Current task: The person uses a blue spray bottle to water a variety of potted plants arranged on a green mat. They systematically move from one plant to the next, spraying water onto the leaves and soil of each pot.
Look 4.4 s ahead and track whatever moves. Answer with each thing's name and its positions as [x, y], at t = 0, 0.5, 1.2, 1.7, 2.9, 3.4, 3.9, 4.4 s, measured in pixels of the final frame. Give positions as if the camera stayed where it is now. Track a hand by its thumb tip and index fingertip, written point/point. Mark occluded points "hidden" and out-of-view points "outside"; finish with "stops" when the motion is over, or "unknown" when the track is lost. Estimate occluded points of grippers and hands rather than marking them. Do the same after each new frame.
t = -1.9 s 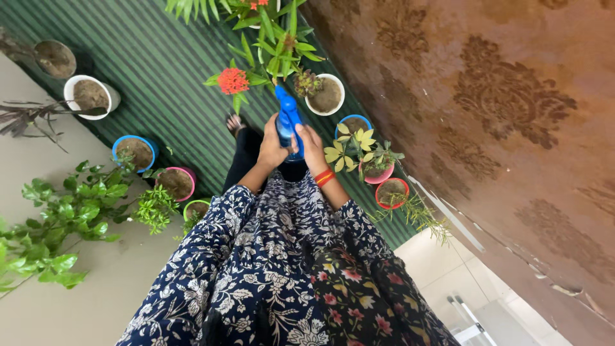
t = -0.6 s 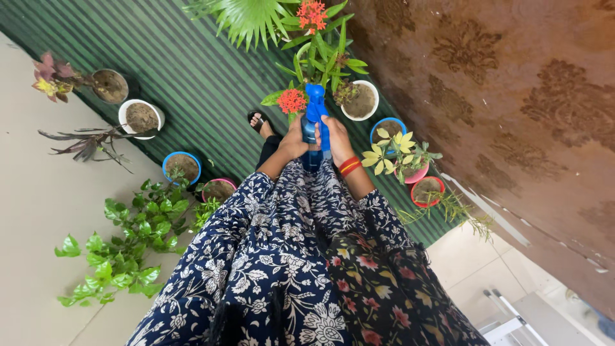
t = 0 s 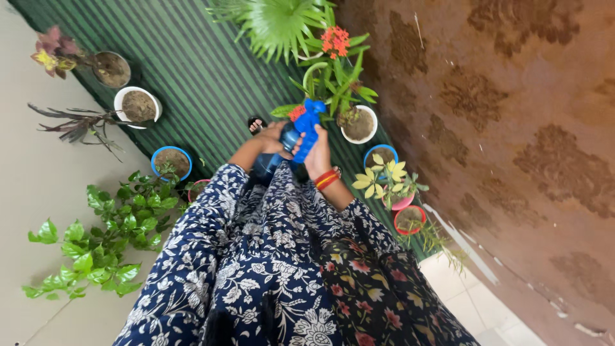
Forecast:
blue spray bottle: [293, 136] [268, 66] [281, 80] [256, 66] outside outside outside outside
left hand: [288, 160]/[288, 121] [276, 97]/[260, 45] [275, 111]/[275, 61] [256, 97]/[245, 46] outside outside outside outside
right hand: [319, 125]/[305, 134] [289, 56]/[279, 63] [311, 74]/[295, 79] [285, 56]/[270, 64] outside outside outside outside

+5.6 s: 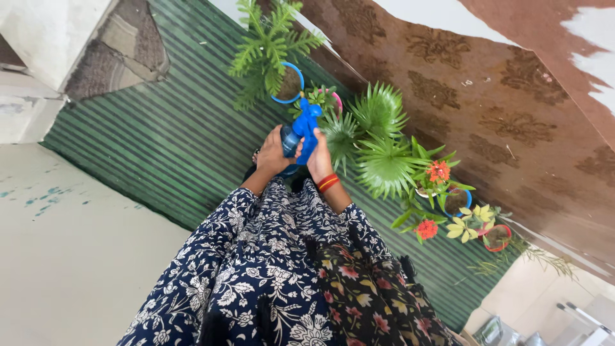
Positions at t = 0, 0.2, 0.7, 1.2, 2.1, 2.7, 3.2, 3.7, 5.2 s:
blue spray bottle: [295, 138] [279, 129] [279, 133] [278, 148] [281, 115] [270, 97] [222, 90] [219, 168] [137, 240]
left hand: [295, 161]/[279, 124] [284, 152]/[263, 116] [281, 157]/[269, 112] [276, 171]/[269, 128] [285, 140]/[272, 99] [255, 122]/[270, 81] [206, 108]/[230, 74] [194, 166]/[235, 154] [117, 225]/[158, 247]
right hand: [318, 129]/[304, 140] [296, 122]/[286, 130] [298, 123]/[285, 132] [299, 136]/[285, 146] [298, 98]/[288, 108] [289, 101]/[273, 103] [231, 94]/[219, 94] [212, 182]/[208, 171] [121, 273]/[127, 256]

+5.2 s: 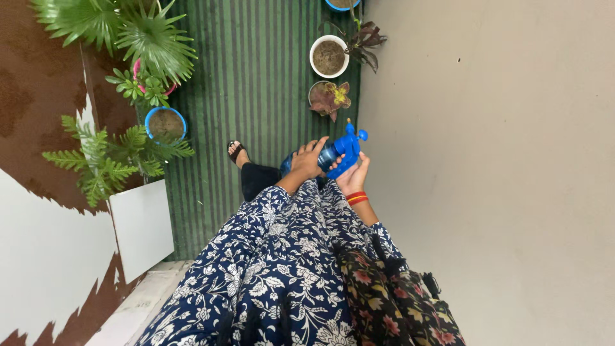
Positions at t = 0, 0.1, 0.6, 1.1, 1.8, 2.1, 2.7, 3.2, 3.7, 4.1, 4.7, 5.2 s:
blue spray bottle: [328, 157] [325, 155] [327, 146] [324, 142] [321, 116] [318, 98] [315, 76] [308, 65] [302, 55] [301, 56] [294, 54] [305, 33]
left hand: [323, 179]/[327, 136] [322, 179]/[325, 136] [329, 165]/[323, 126] [323, 164]/[321, 124] [317, 140]/[318, 97] [316, 124]/[317, 80] [312, 100]/[315, 54] [301, 92]/[312, 48] [294, 83]/[306, 36] [291, 81]/[304, 34] [284, 74]/[298, 30] [291, 58]/[309, 8]
right hand: [363, 152]/[345, 156] [359, 151]/[343, 155] [361, 140]/[344, 146] [356, 134]/[341, 139] [352, 109]/[338, 113] [356, 87]/[336, 94] [353, 76]/[333, 80] [347, 62]/[326, 65] [341, 55]/[322, 58] [340, 59]/[324, 60] [334, 55]/[318, 56] [345, 36]/[327, 34]

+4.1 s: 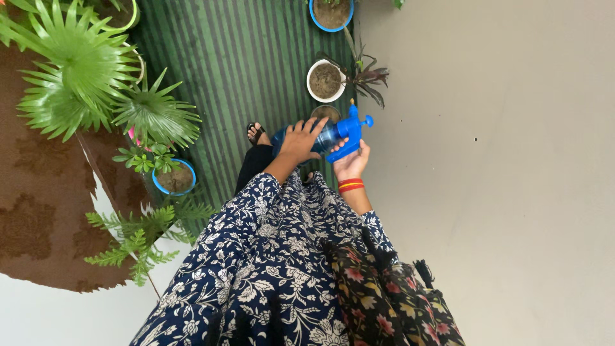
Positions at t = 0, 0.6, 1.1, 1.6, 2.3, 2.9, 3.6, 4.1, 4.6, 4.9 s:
blue spray bottle: [326, 137] [318, 134] [330, 124] [320, 63] [328, 10] outside outside outside outside outside
left hand: [317, 158]/[326, 117] [310, 154]/[319, 111] [318, 145]/[332, 100] [305, 92]/[317, 42] [315, 36]/outside outside outside outside outside outside
right hand: [364, 139]/[348, 140] [357, 133]/[341, 134] [371, 126]/[353, 124] [356, 63]/[337, 69] [363, 10]/[346, 14] outside outside outside outside outside

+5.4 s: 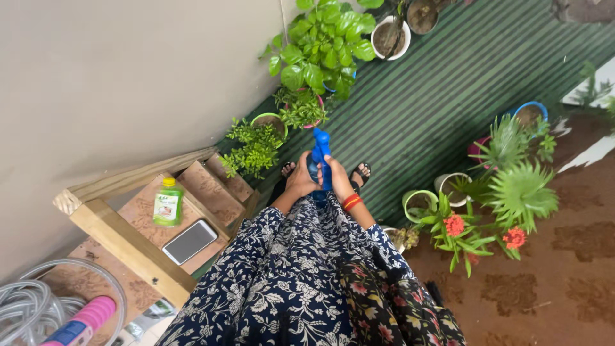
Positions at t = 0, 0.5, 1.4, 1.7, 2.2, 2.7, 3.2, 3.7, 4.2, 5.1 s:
blue spray bottle: [318, 164] [316, 176] [288, 186] [302, 178] [329, 178] [341, 160] [344, 178] [349, 166] [389, 148] [416, 128]
left hand: [324, 188]/[308, 151] [322, 200]/[305, 162] [301, 203]/[274, 176] [311, 199]/[293, 172] [331, 200]/[318, 157] [342, 183]/[334, 134] [346, 200]/[339, 151] [352, 188]/[341, 142] [390, 169]/[381, 120] [426, 146]/[396, 109]
right hand: [328, 157]/[319, 166] [321, 171]/[315, 179] [290, 179]/[290, 189] [306, 170]/[304, 181] [340, 165]/[331, 175] [356, 168]/[344, 171] [365, 175]/[351, 179] [368, 162]/[356, 168] [413, 138]/[397, 146] [432, 110]/[425, 124]

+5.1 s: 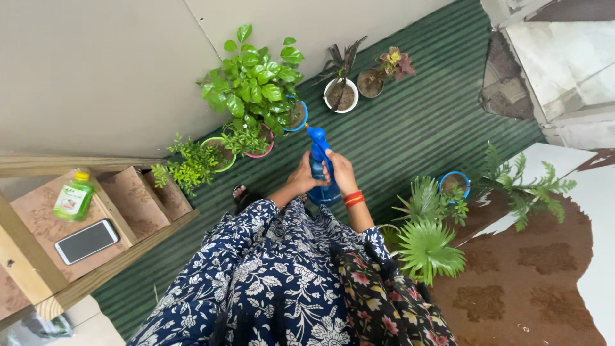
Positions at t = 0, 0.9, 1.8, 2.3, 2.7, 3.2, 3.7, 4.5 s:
blue spray bottle: [320, 167] [363, 142] [382, 118] [382, 113] [378, 114] [406, 101] [419, 107] [419, 93]
left hand: [329, 185]/[310, 149] [364, 155]/[359, 133] [380, 140]/[372, 108] [382, 134]/[372, 100] [382, 133]/[369, 110] [405, 121]/[398, 86] [416, 126]/[407, 94] [413, 114]/[410, 89]
right hand: [329, 152]/[324, 164] [367, 142]/[362, 148] [391, 112]/[384, 122] [390, 103]/[382, 115] [387, 103]/[382, 114] [427, 85]/[415, 99] [440, 87]/[428, 96] [443, 77]/[429, 89]

